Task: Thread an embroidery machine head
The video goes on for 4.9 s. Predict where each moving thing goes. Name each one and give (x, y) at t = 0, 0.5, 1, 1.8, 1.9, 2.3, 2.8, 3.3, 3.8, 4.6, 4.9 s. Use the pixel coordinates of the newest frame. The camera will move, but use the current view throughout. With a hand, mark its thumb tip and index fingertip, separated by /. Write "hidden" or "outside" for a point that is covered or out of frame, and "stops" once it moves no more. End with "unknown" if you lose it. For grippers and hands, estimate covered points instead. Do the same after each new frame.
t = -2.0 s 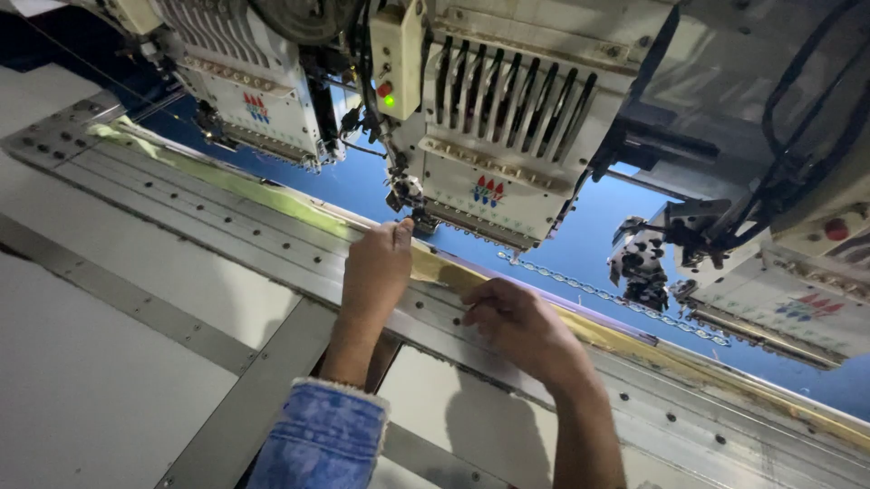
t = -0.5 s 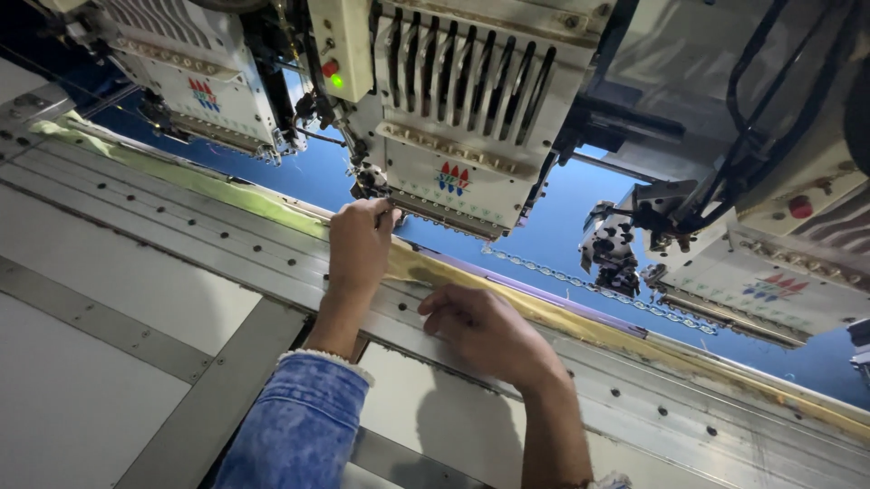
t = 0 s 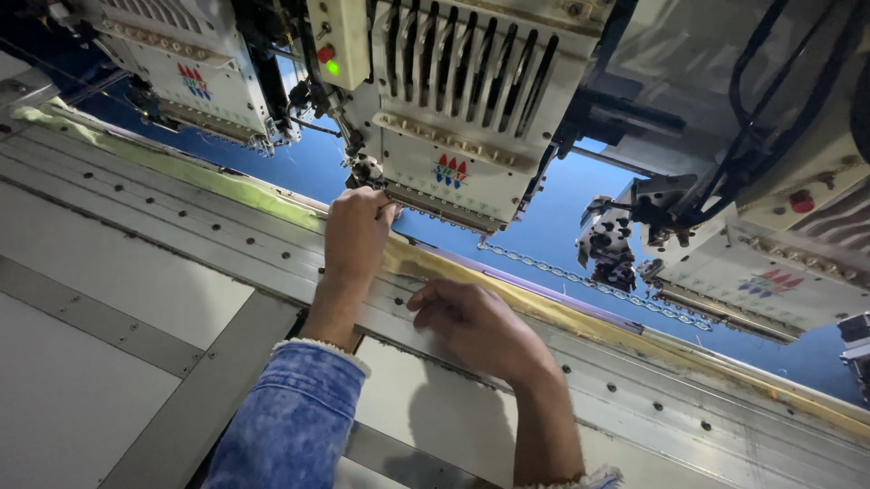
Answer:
left hand: (394, 213)/(393, 212) (407, 231)/(405, 231) (405, 203)/(402, 200) (530, 304)/(529, 316) (525, 283)/(523, 300) (511, 280)/(516, 280) (561, 426)/(539, 422) unknown
right hand: (429, 321)/(408, 311) (436, 307)/(411, 289) (441, 305)/(415, 287) (616, 406)/(579, 387) (643, 411)/(605, 390) (614, 415)/(574, 404) outside unknown

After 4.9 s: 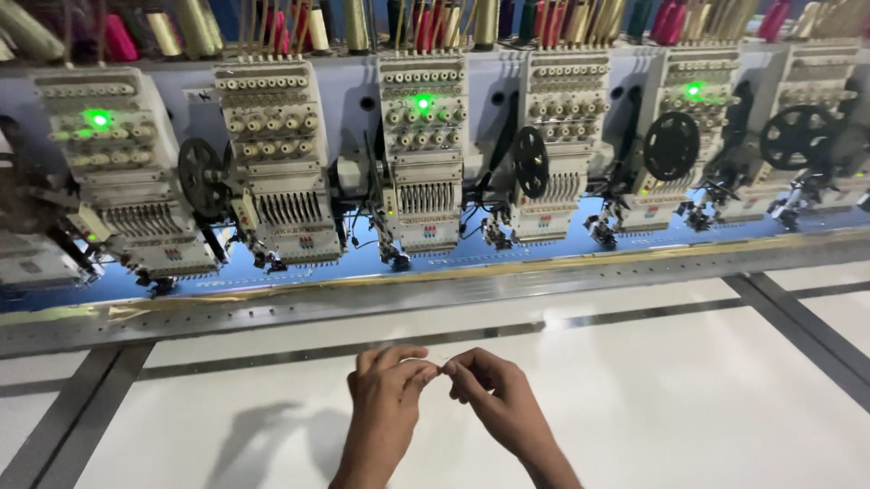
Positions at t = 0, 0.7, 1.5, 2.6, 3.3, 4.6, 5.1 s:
left hand: (429, 372)/(437, 374) outside outside (646, 359)/(644, 358) (619, 257)/(620, 265) (625, 247)/(628, 257) (625, 250)/(622, 255)
right hand: (449, 367)/(447, 382) outside outside (689, 364)/(665, 362) (628, 251)/(641, 260) (625, 253)/(632, 252) (634, 255)/(656, 258)

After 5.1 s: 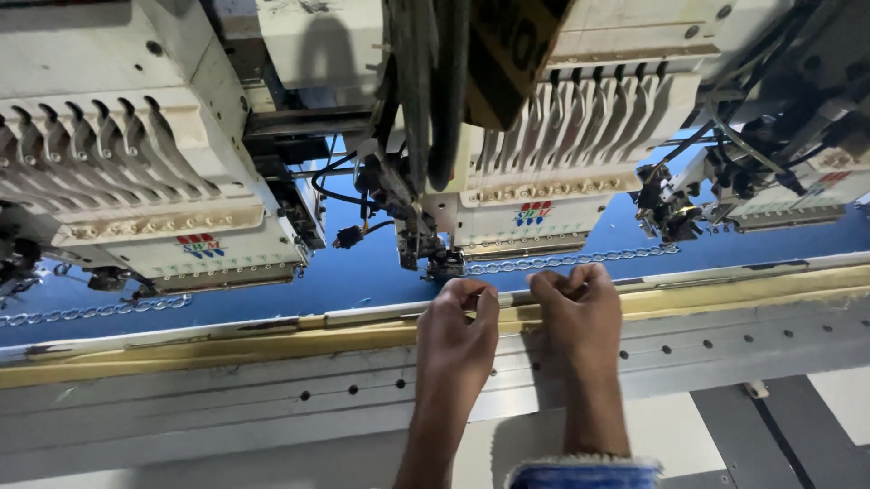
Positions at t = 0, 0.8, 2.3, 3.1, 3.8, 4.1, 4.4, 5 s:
left hand: (491, 290)/(496, 292) (508, 307)/(524, 309) (536, 328)/(540, 339) (367, 425)/(358, 433) unknown
right hand: (534, 279)/(573, 296) (538, 329)/(560, 322) (541, 264)/(534, 265) (402, 421)/(371, 380) unknown

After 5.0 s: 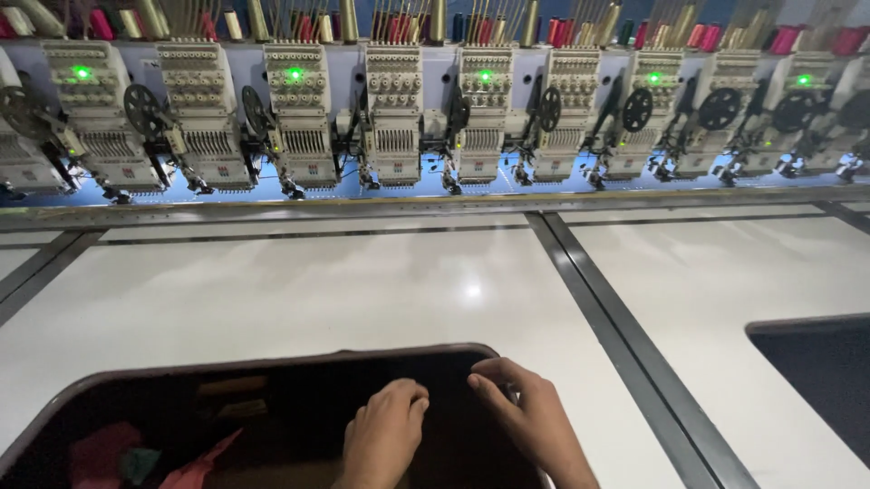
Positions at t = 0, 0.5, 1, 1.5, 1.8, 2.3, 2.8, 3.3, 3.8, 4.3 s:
left hand: (421, 401)/(424, 401) outside/(528, 449) outside outside outside outside outside (763, 187)/(745, 179) (632, 165)/(628, 168) (601, 162)/(601, 164)
right hand: (471, 382)/(471, 377) outside/(597, 485) outside outside outside outside outside (770, 197)/(758, 198) (641, 176)/(639, 180) (603, 156)/(601, 163)

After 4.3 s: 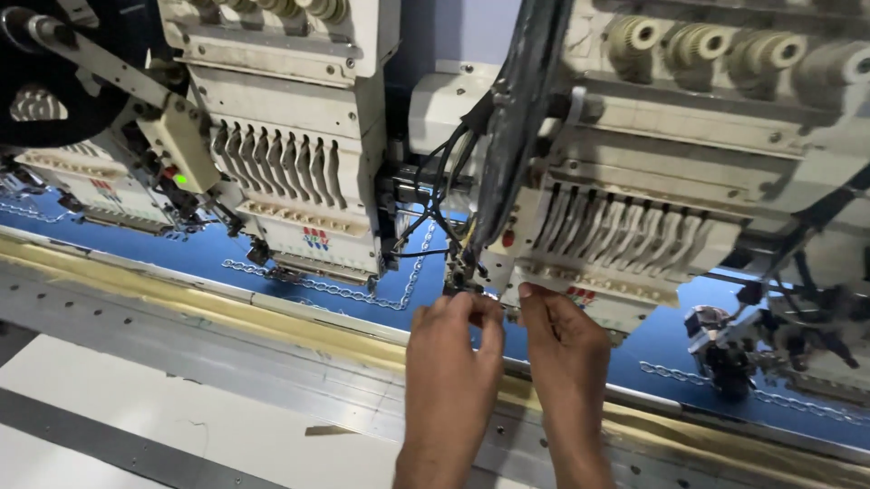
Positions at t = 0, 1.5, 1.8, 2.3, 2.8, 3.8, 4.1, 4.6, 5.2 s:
thin embroidery thread: hidden (533, 333) (511, 360) (528, 313) (522, 313) (530, 307) stops
left hand: (489, 318)/(498, 321) (531, 334)/(535, 331) (521, 368)/(524, 378) (512, 309)/(524, 316) (510, 298)/(528, 335) (522, 299)/(530, 313) stops
right hand: (528, 290)/(516, 312) (522, 429)/(513, 439) (521, 396)/(492, 326) (546, 315)/(534, 313) (536, 320)/(524, 330) (536, 322)/(529, 316) stops

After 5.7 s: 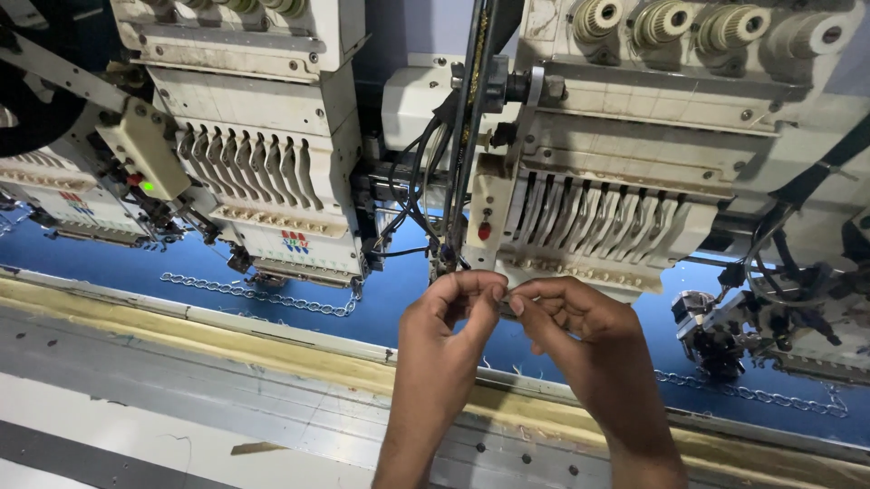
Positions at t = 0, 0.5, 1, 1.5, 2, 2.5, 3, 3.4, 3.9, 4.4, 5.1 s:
thin embroidery thread: (507, 293) (512, 292) (513, 289) (506, 254) (512, 239) (513, 242) (513, 243) (498, 272) (513, 320) (477, 311) (484, 318)
left hand: (495, 290)/(504, 288) (503, 281)/(509, 299) (498, 280)/(510, 289) (454, 266)/(472, 264) (459, 264)/(474, 285) (455, 266)/(470, 289) (463, 269)/(474, 294) (472, 272)/(489, 293) (501, 333)/(517, 338) (465, 307)/(472, 310) (469, 325)/(479, 319)
right hand: (515, 309)/(510, 302) (517, 309)/(513, 308) (524, 301)/(519, 296) (557, 257)/(567, 239) (551, 232)/(564, 215) (559, 234)/(566, 219) (557, 228)/(563, 214) (522, 294)/(523, 279) (496, 417)/(509, 276) (494, 328)/(477, 340) (496, 371)/(484, 313)

